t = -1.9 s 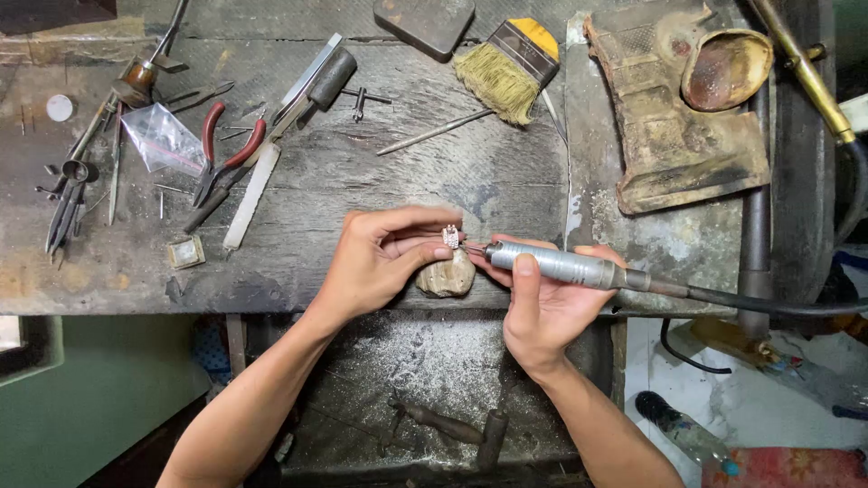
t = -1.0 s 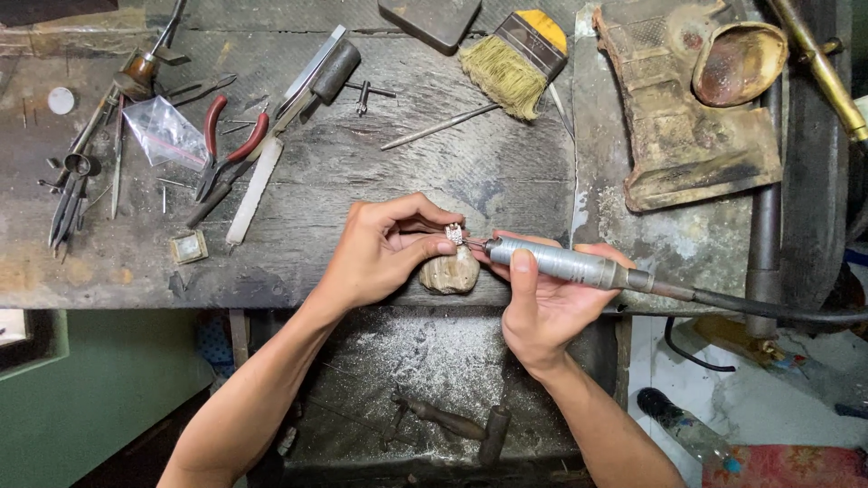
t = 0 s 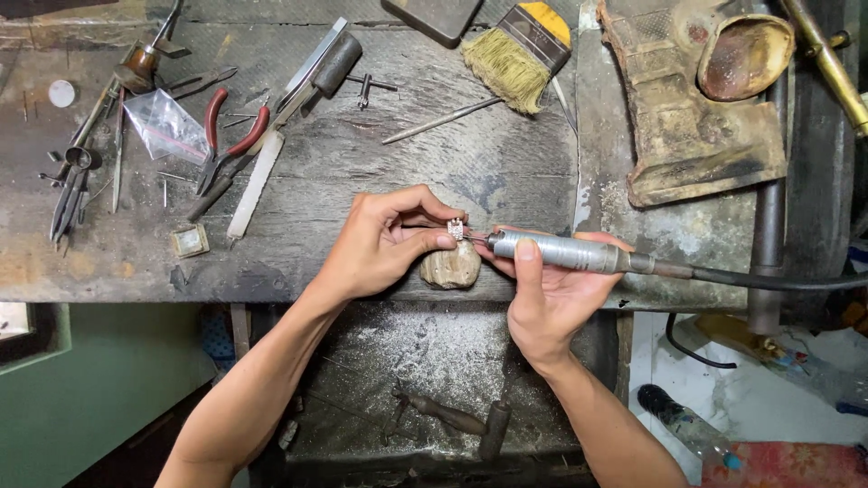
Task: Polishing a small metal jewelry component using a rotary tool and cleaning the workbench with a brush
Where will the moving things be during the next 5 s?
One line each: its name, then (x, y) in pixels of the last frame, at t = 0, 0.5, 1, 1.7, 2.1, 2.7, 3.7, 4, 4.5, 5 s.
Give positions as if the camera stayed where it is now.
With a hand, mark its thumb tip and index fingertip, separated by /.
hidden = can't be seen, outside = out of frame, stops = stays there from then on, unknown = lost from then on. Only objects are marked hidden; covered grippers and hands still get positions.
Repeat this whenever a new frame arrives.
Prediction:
silver rotary tool handpiece: (566, 252) (566, 249) (565, 245) (574, 249) (575, 234) (571, 242) (570, 246) stops
right hand: (520, 238)/(577, 231) (522, 237)/(575, 228) (522, 232)/(569, 224) (538, 241)/(586, 230) (529, 240)/(583, 216) (532, 243)/(584, 225) (534, 240)/(589, 225) (536, 246)/(597, 235) (531, 247)/(592, 240) (526, 242)/(589, 238)

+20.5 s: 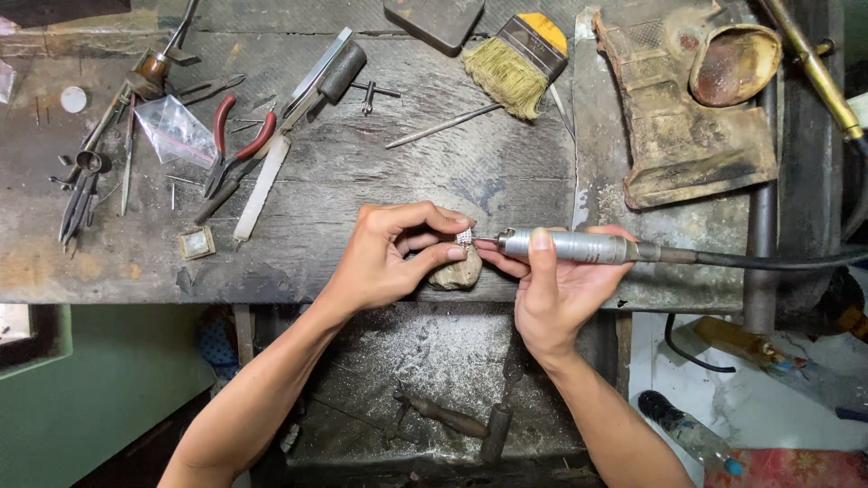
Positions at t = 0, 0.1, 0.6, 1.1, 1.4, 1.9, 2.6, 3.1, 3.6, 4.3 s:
right hand: (535, 236)/(589, 230) (535, 237)/(588, 231) (547, 240)/(597, 231) (545, 243)/(601, 239) (541, 241)/(596, 237) (546, 244)/(600, 245) (537, 238)/(590, 234) (551, 234)/(599, 230) stops

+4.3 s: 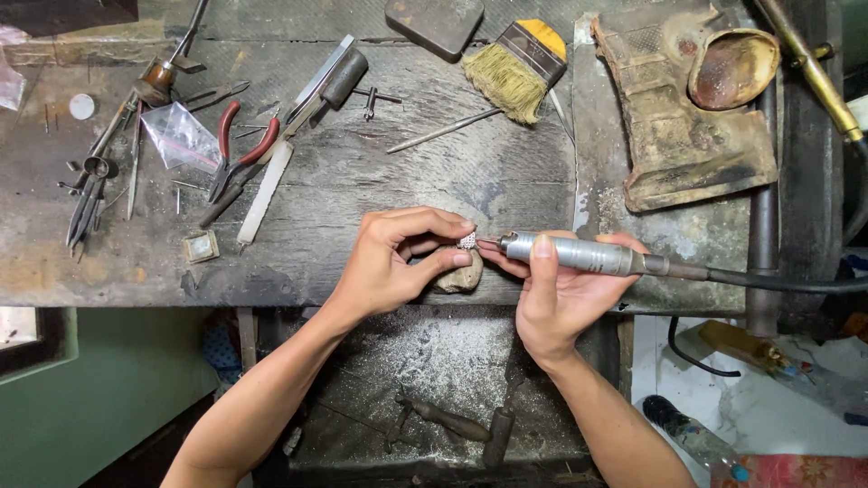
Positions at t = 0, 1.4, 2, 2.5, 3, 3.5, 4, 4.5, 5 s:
left hand: (471, 257)/(469, 236) (468, 258)/(468, 232) (466, 250)/(468, 227) (467, 249)/(467, 233) (465, 249)/(467, 233) (466, 249)/(466, 233) (465, 249)/(465, 234) (464, 249)/(463, 234) (460, 248)/(462, 219)

